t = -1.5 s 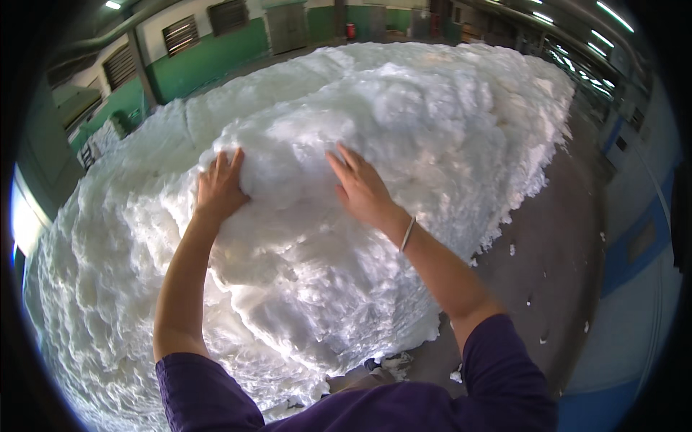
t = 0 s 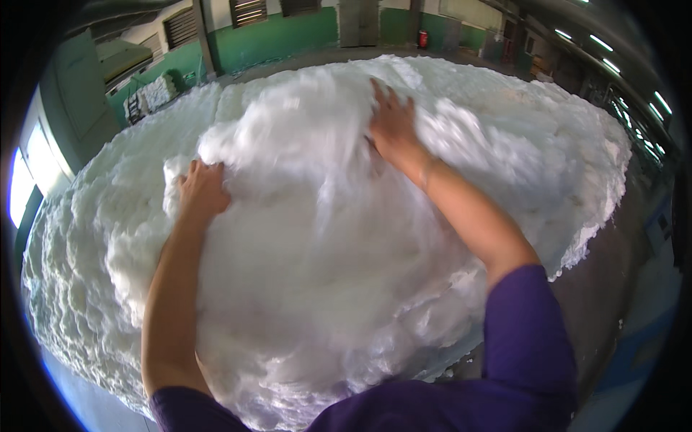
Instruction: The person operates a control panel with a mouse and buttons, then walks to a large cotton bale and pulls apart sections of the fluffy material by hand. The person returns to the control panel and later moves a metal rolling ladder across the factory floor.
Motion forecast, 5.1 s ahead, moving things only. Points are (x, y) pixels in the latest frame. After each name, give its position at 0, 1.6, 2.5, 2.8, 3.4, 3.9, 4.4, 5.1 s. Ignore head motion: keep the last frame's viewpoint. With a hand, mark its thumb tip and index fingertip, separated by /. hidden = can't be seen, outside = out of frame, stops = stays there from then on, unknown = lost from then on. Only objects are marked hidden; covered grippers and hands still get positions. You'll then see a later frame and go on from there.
clump of white cotton fiber: (297, 146) (464, 121) (216, 264) (165, 234) (188, 203) (204, 197) (204, 228) hidden
left hand: (217, 198)/(216, 169) (380, 96)/(376, 82) (205, 308)/(162, 303) (163, 206)/(156, 192) (207, 233)/(209, 230) (196, 249)/(194, 240) (198, 247)/(196, 237) (152, 409)/(141, 394)
right hand: (377, 134)/(372, 114) (516, 166)/(512, 142) (344, 260)/(307, 224) (192, 232)/(164, 203) (210, 136)/(215, 122) (236, 177)/(227, 171) (277, 196)/(267, 168) (164, 209)/(152, 189)

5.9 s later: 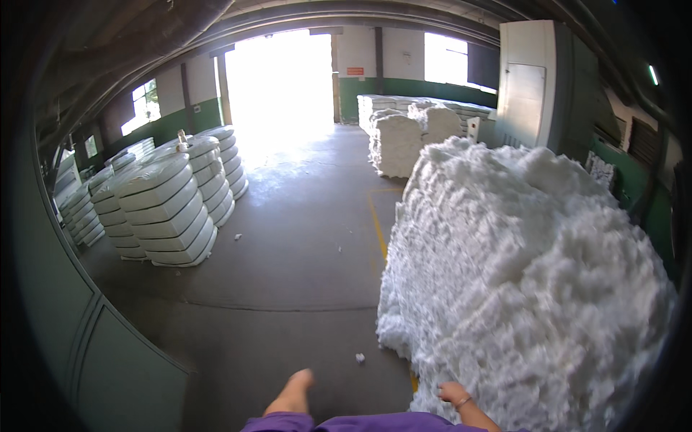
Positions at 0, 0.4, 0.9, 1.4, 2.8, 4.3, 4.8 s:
left hand: (313, 382)/(312, 382) (250, 347)/(247, 350) (311, 229)/(310, 232) (294, 208)/(292, 211) (323, 145)/(323, 147) (376, 123)/(375, 123) (401, 121)/(400, 122)
right hand: (436, 396)/(437, 390) (368, 309)/(366, 309) (378, 256)/(378, 259) (349, 194)/(350, 197) (356, 150)/(357, 152) (386, 128)/(386, 129) (407, 130)/(408, 132)

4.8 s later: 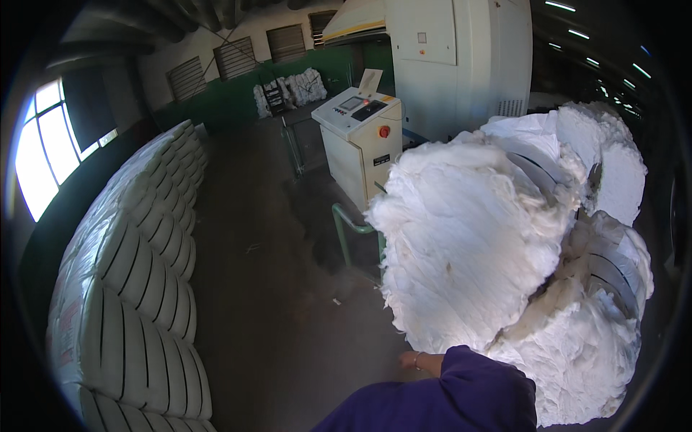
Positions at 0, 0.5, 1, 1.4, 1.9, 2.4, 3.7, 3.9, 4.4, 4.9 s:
left hand: (276, 417)/(277, 419) (231, 303)/(232, 307) (248, 226)/(249, 229) (266, 188)/(266, 190) (302, 132)/(301, 134) (334, 113)/(333, 114) (334, 114)/(336, 116) (334, 114)/(336, 116) (332, 113)/(332, 114) (332, 135)/(331, 137)
right hand: (402, 367)/(401, 365) (321, 263)/(319, 258) (323, 160)/(326, 154) (361, 114)/(367, 105) (375, 110)/(377, 105) stops

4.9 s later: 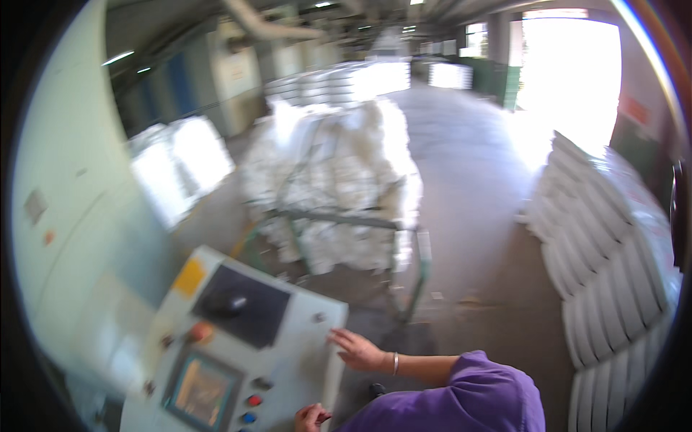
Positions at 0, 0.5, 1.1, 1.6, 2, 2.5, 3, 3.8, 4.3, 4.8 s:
left hand: (323, 410)/(326, 411) (442, 317)/(438, 327) (470, 216)/(467, 224) (472, 149)/(470, 154) (392, 87)/(395, 89) (377, 83)/(379, 83) (354, 89)/(356, 89) (296, 107)/(297, 106) (273, 105)/(273, 105) (249, 113)/(248, 114)
right hand: (342, 355)/(329, 339) (492, 340)/(492, 337) (503, 253)/(501, 253) (513, 212)/(513, 214) (444, 112)/(437, 104) (424, 92)/(419, 87) (392, 85)/(389, 83) (336, 86)/(333, 85) (307, 88)/(304, 88) (280, 91)/(278, 91)

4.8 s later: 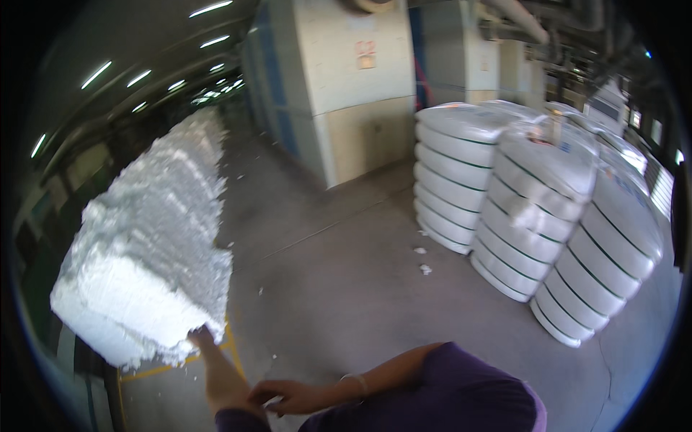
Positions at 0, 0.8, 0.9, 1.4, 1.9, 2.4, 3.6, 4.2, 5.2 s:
left hand: (191, 322)/(190, 321) (196, 198)/(198, 198) (192, 199)/(194, 198) (214, 166)/(214, 166) (196, 182)/(197, 182) (215, 153)/(216, 154) (230, 139)/(230, 139) (234, 138)/(235, 138) (230, 134)/(231, 135)
right hand: (268, 408)/(248, 398) (234, 188)/(227, 185) (231, 185)/(223, 181) (230, 158)/(227, 155) (224, 150)/(222, 154) (230, 134)/(227, 136) (246, 117)/(246, 116) (262, 128)/(262, 128) (249, 125)/(249, 126)

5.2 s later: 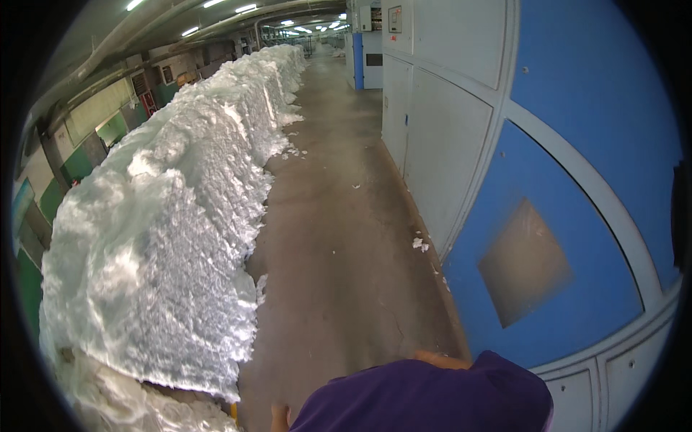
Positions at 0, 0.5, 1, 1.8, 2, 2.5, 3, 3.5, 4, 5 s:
left hand: (286, 401)/(288, 403) (292, 263)/(293, 268) (287, 194)/(288, 197) (304, 137)/(304, 140) (310, 119)/(310, 121) (335, 101)/(335, 103) (356, 90)/(356, 92) (375, 84)/(374, 84) (386, 78)/(386, 79) (417, 68)/(417, 69)
right hand: (411, 358)/(408, 358) (385, 244)/(384, 245) (368, 185)/(368, 187) (349, 118)/(349, 120) (363, 124)/(364, 126) (369, 103)/(370, 105) (390, 100)/(391, 102) (404, 87)/(405, 89) (414, 86)/(415, 87) (430, 79)/(430, 80)

